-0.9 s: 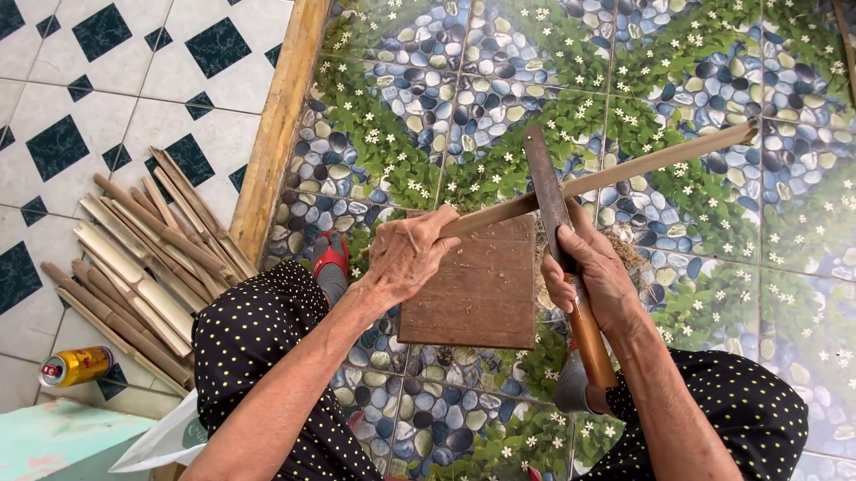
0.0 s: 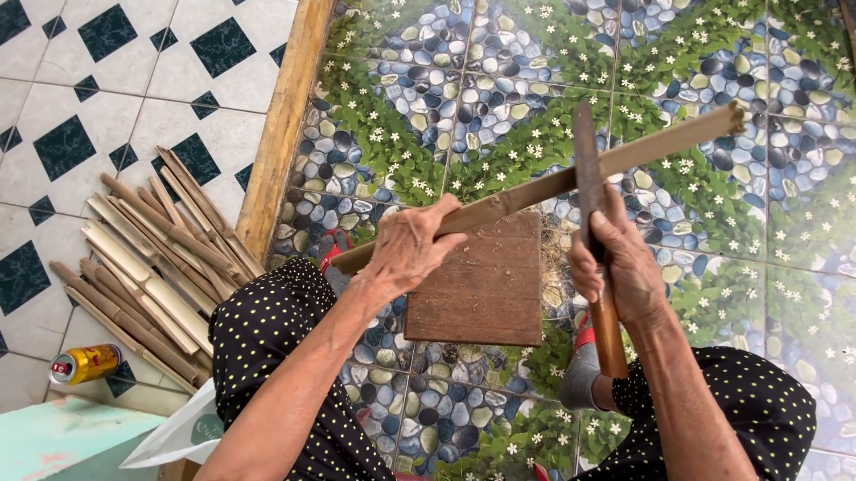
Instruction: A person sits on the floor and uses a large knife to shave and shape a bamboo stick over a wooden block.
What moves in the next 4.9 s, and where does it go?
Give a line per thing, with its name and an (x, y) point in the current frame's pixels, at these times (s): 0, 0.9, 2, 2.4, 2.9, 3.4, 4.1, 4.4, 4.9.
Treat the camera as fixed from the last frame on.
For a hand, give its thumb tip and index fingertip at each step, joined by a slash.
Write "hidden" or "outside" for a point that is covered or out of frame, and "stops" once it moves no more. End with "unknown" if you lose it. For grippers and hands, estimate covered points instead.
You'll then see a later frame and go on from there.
split bamboo stick: (538, 191) (531, 190) (530, 197) (519, 200) (505, 186) (537, 191) (520, 196) (514, 209) (506, 207)
large knife with wooden handle: (597, 240) (544, 273) (555, 258) (619, 240) (661, 229) (566, 258) (666, 226) (676, 219) (576, 259)
left hand: (463, 236)/(457, 222) (463, 238)/(463, 220) (462, 236)/(464, 223) (456, 236)/(453, 223) (442, 225)/(450, 212) (478, 220)/(493, 191) (455, 236)/(466, 196) (470, 249)/(474, 229) (473, 240)/(462, 237)
right hand: (599, 215)/(594, 176) (531, 249)/(524, 207) (546, 233)/(536, 196) (618, 214)/(605, 181) (672, 199)/(660, 175) (556, 229)/(558, 194) (673, 198)/(676, 160) (681, 193)/(685, 157) (572, 229)/(564, 202)

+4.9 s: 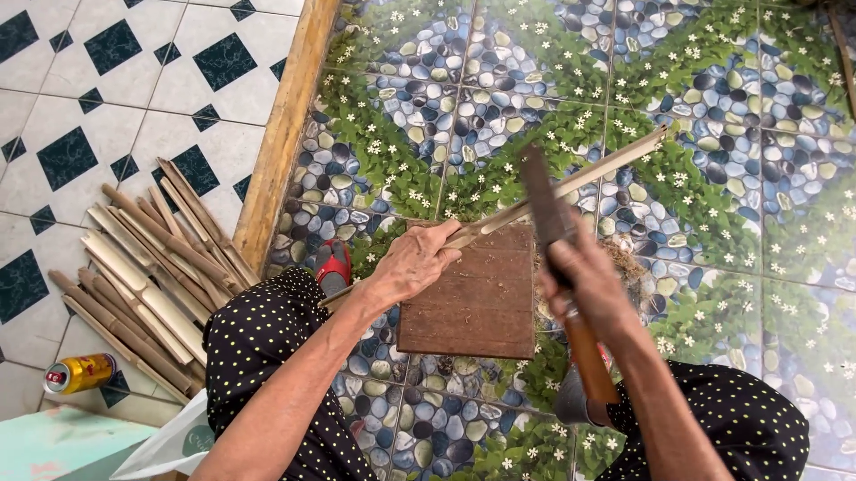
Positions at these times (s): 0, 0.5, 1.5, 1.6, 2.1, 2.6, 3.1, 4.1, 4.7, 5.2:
split bamboo stick: (498, 219) (488, 224) (505, 215) (502, 215) (489, 218) (517, 229) (512, 215) (434, 137) (441, 167) (504, 227)
large knife with wooden handle: (564, 273) (606, 260) (564, 274) (595, 262) (664, 247) (640, 243) (534, 291) (543, 288) (537, 281) (603, 246)
left hand: (464, 252)/(454, 249) (449, 246)/(442, 247) (448, 245)/(456, 225) (443, 244)/(451, 221) (424, 242)/(436, 221) (476, 275)/(464, 254) (469, 249)/(459, 225) (447, 182)/(438, 155) (451, 168)/(472, 155) (476, 221)/(516, 204)
right hand: (560, 243)/(553, 215) (609, 230)/(607, 200) (562, 246)/(554, 211) (597, 236)/(588, 199) (669, 218)/(663, 186) (649, 213)/(642, 188) (521, 266)/(514, 221) (548, 255)/(543, 221) (544, 248)/(530, 220) (615, 213)/(613, 209)

